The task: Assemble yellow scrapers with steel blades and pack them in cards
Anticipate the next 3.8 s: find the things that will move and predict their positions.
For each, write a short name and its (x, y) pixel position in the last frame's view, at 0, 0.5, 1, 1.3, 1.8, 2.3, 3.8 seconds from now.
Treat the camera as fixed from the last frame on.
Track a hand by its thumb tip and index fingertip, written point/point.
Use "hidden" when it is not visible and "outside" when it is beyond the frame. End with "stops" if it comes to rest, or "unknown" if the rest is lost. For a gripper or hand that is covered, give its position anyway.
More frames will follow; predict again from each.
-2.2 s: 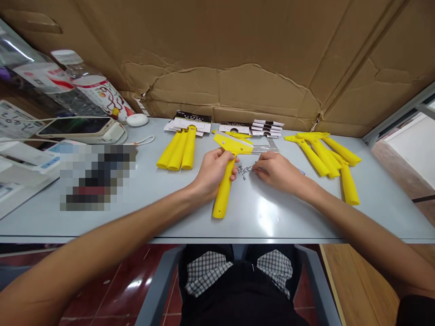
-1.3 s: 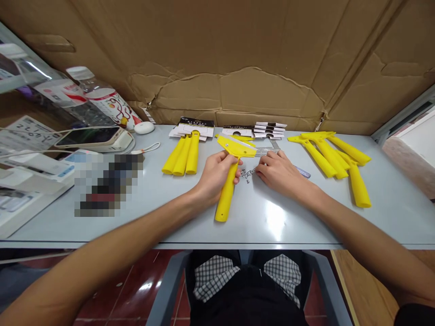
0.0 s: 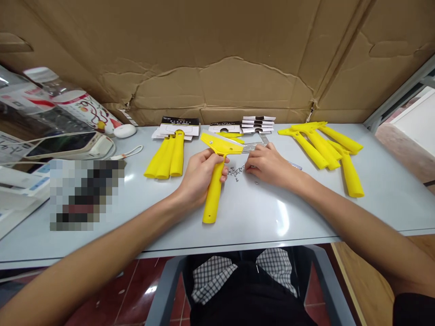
yellow scraper: (216, 181) (216, 180) (221, 182) (224, 184) (228, 190) (229, 191) (221, 175)
small dark screw: hidden hidden (260, 144) (257, 147) (249, 156) (247, 160) (241, 150)
left hand: (227, 159)/(224, 158) (227, 159)/(225, 157) (235, 165)/(233, 162) (241, 170)/(236, 166) (246, 173)/(243, 169) (249, 173)/(245, 170) (243, 162)/(236, 157)
right hand: (249, 166)/(248, 172) (250, 164)/(248, 171) (257, 142)/(262, 147) (254, 148)/(258, 151) (251, 154)/(250, 158) (250, 158)/(247, 161) (258, 165)/(253, 171)

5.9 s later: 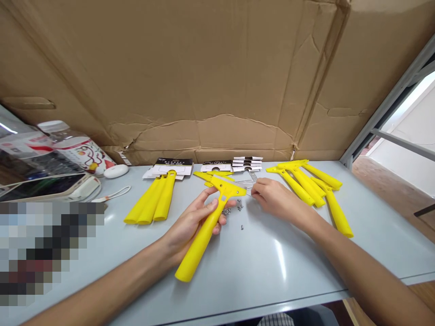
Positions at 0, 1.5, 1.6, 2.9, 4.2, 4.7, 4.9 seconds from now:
yellow scraper: (209, 225) (215, 245) stops
small dark screw: (252, 193) (236, 202) (236, 202) (231, 200) (233, 202) (237, 202) (233, 200)
left hand: (222, 199)/(220, 189) (236, 214)/(231, 207) (237, 214)/(231, 208) (232, 210)/(231, 202) (237, 216)/(230, 206) (238, 217)/(232, 208) (234, 214)/(230, 205)
right hand: (257, 191)/(255, 199) (238, 202)/(237, 204) (238, 202)/(237, 204) (242, 205)/(229, 204) (237, 202)/(237, 206) (238, 204)/(239, 208) (243, 195)/(242, 198)

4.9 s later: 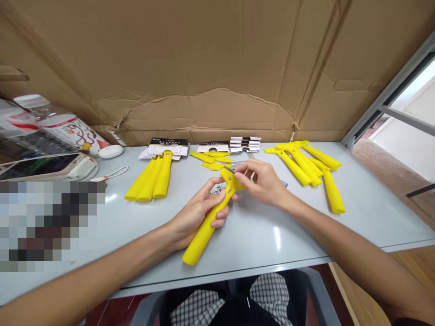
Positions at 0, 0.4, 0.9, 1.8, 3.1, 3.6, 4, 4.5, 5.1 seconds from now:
small screwdriver with clear handle: (282, 183) (270, 176) (260, 172) (253, 171) (246, 169) (247, 168) (249, 171) stops
right hand: (240, 174)/(239, 177) (272, 182)/(270, 179) (260, 175)/(254, 174) (250, 174)/(242, 171) (244, 170)/(251, 171) (250, 168)/(249, 163) (250, 169)/(252, 167) (249, 167)/(252, 170) (249, 169)/(253, 172)

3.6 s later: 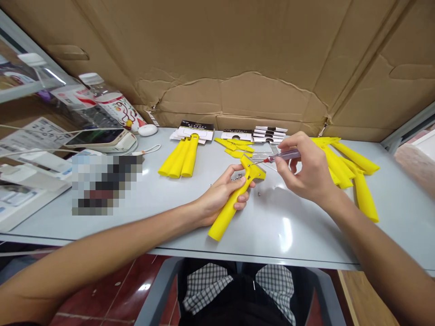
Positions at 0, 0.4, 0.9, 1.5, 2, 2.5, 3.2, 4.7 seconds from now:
right hand: (278, 159)/(279, 153) (277, 160)/(280, 159) (277, 158)/(279, 162) (276, 159)/(280, 163) (278, 157)/(278, 156) (277, 162)/(276, 156) (275, 164)/(275, 161) (276, 159)/(274, 159)

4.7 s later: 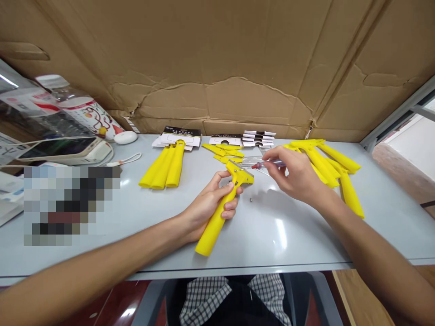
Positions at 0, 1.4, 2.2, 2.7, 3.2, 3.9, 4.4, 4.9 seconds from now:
left hand: (237, 183)/(235, 175) (237, 183)/(235, 175) (246, 190)/(236, 177) stops
right hand: (266, 165)/(264, 165) (261, 169)/(268, 173) (265, 165)/(273, 170) (265, 167)/(272, 166) (266, 164)/(274, 167) (266, 170)/(270, 172) (262, 171)/(263, 175) (264, 171)/(263, 172)

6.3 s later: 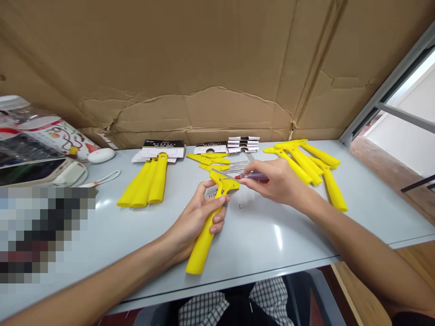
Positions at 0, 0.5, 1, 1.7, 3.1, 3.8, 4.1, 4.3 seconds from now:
right hand: (242, 180)/(246, 178) (243, 178)/(248, 178) (246, 175)/(252, 176) (245, 172)/(253, 172) (246, 175)/(251, 176) (248, 173)/(252, 175) (247, 175)/(247, 178) (246, 173)/(250, 173)

